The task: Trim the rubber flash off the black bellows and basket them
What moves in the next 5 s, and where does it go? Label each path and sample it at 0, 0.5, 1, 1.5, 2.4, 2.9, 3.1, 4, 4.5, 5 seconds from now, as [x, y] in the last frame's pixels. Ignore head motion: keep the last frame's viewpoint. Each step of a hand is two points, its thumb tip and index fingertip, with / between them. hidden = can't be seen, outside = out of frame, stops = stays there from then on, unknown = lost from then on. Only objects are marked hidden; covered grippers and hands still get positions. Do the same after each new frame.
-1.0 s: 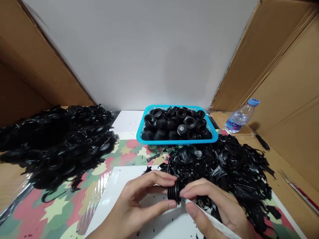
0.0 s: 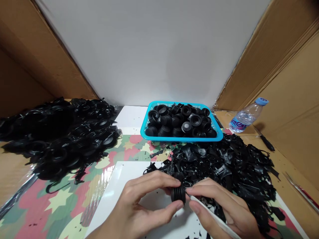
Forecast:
black rubber bellows: [178, 193] [177, 193] [180, 188] [182, 192] [180, 189] [181, 188] [183, 189] [180, 181] [182, 196] [178, 196]
white trimming tool: [214, 217] [214, 217] [203, 209] [233, 210] [216, 217] [210, 210] [215, 207] [210, 213] [207, 216] [233, 197]
left hand: [180, 201]/[183, 189] [179, 204]/[182, 189] [178, 191]/[180, 183] [184, 202]/[182, 190] [178, 194]/[183, 184] [178, 192]/[182, 188] [180, 193]/[180, 190] [177, 183]/[179, 171] unknown
right hand: [194, 201]/[187, 196] [192, 198]/[183, 194] [193, 189]/[184, 183] [211, 181]/[201, 172] [194, 199]/[190, 194] [198, 187]/[195, 187] [205, 179]/[201, 174] unknown

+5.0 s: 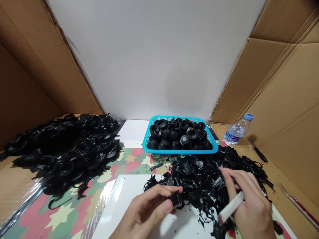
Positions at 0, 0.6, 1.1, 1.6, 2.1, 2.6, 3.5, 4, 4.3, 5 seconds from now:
white trimming tool: [231, 207] outside [227, 231] [224, 236] [225, 238] [215, 229] [220, 238] [211, 232] [221, 227] [227, 236]
right hand: [227, 174]/[222, 170] [236, 201]/[213, 171] [201, 208]/[197, 208] [198, 213]/[191, 207] [196, 215]/[185, 210] [201, 199]/[192, 190] [199, 217]/[191, 203] [198, 212]/[185, 205] [205, 201]/[193, 193] [206, 210]/[192, 203]

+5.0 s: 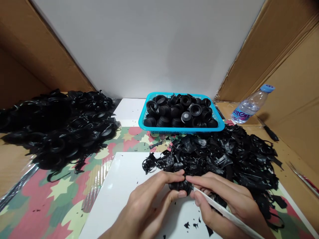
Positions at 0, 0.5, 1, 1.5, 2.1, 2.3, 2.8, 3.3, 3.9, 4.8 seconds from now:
black rubber bellows: [180, 186] [179, 180] [182, 182] [181, 183] [181, 182] [181, 180] [183, 181] [180, 183] [179, 184] [187, 191]
white trimming tool: [225, 212] [208, 207] [230, 210] [226, 214] [223, 211] [211, 207] [205, 199] [218, 212] [221, 212] [233, 201]
left hand: [173, 194]/[185, 180] [175, 190]/[182, 176] [177, 191]/[184, 179] [175, 191]/[182, 177] [172, 190]/[183, 176] [170, 188]/[181, 176] [174, 190]/[183, 178] [172, 192]/[181, 178] [171, 194]/[182, 179] [184, 203]/[191, 186]
right hand: [203, 187]/[188, 181] [195, 185]/[184, 182] [203, 178]/[192, 170] [198, 190]/[189, 177] [198, 187]/[187, 179] [195, 185]/[183, 180] [197, 180]/[187, 169] [197, 192]/[187, 178] [198, 193]/[184, 183] [215, 167]/[207, 158]

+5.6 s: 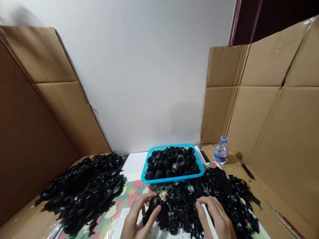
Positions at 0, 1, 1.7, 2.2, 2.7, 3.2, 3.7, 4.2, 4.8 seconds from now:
black rubber bellows: [155, 204] [156, 153] stops
white trimming tool: [209, 220] [214, 234] [222, 235] outside outside outside outside outside outside
cluster of untrimmed black bellows: hidden hidden [95, 202] [93, 193] outside outside outside outside outside
left hand: [160, 203]/[158, 194] [143, 154]/[143, 150] [103, 199]/[101, 192] [91, 179]/[83, 196] [102, 198]/[109, 217] outside outside outside outside
right hand: [201, 203]/[197, 205] [203, 204]/[200, 204] [205, 205]/[205, 206] [224, 212]/[222, 213] unknown

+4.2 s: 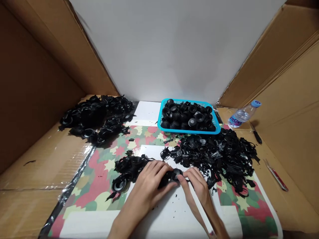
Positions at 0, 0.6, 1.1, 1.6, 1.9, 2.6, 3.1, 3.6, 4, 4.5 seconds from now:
white trimming tool: [199, 205] [196, 201] [203, 203] [203, 205] [199, 202] [198, 206] [214, 204] [194, 202] [199, 203] [203, 203]
black rubber bellows: [176, 175] [176, 172] [177, 174] [177, 175] [177, 175] [177, 174] [180, 174] [180, 175] [181, 177] [182, 178]
left hand: [175, 183]/[172, 174] [167, 179]/[172, 180] [170, 174]/[174, 175] [172, 174]/[173, 180] [172, 175]/[176, 179] [175, 179]/[178, 161] [179, 178]/[176, 173] [173, 175]/[178, 172] [171, 176]/[174, 175] [169, 173]/[174, 177]
right hand: [181, 174]/[182, 182] [182, 172]/[179, 175] [190, 181]/[186, 175] [183, 183]/[178, 181] [183, 182]/[177, 174] [184, 177]/[177, 172] [191, 173]/[184, 167] [177, 186]/[180, 167] [179, 179]/[179, 172] [187, 176]/[181, 174]

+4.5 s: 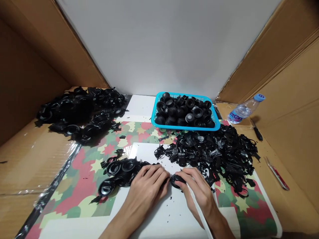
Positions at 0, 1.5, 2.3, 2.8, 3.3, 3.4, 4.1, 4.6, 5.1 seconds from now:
white trimming tool: [199, 210] [217, 202] [227, 199] [216, 196] [216, 195] [214, 195] [220, 208] [205, 203] [227, 205]
black rubber bellows: [176, 181] [192, 172] [206, 168] [188, 177] [179, 164] [180, 163] [182, 175] [180, 177] [186, 186]
left hand: [162, 175]/[168, 179] [175, 185]/[175, 172] [186, 181]/[188, 180] [187, 185]/[191, 172] [177, 173]/[187, 159] [175, 173]/[186, 156] [182, 181]/[186, 172] [180, 182]/[187, 174] [187, 190]/[192, 184]
right hand: [183, 179]/[176, 176] [201, 171]/[192, 161] [217, 164]/[207, 159] [192, 174]/[196, 168] [196, 175]/[196, 174] [195, 175]/[195, 175] [194, 181]/[192, 181] [192, 180]/[184, 174] [217, 166]/[211, 159]

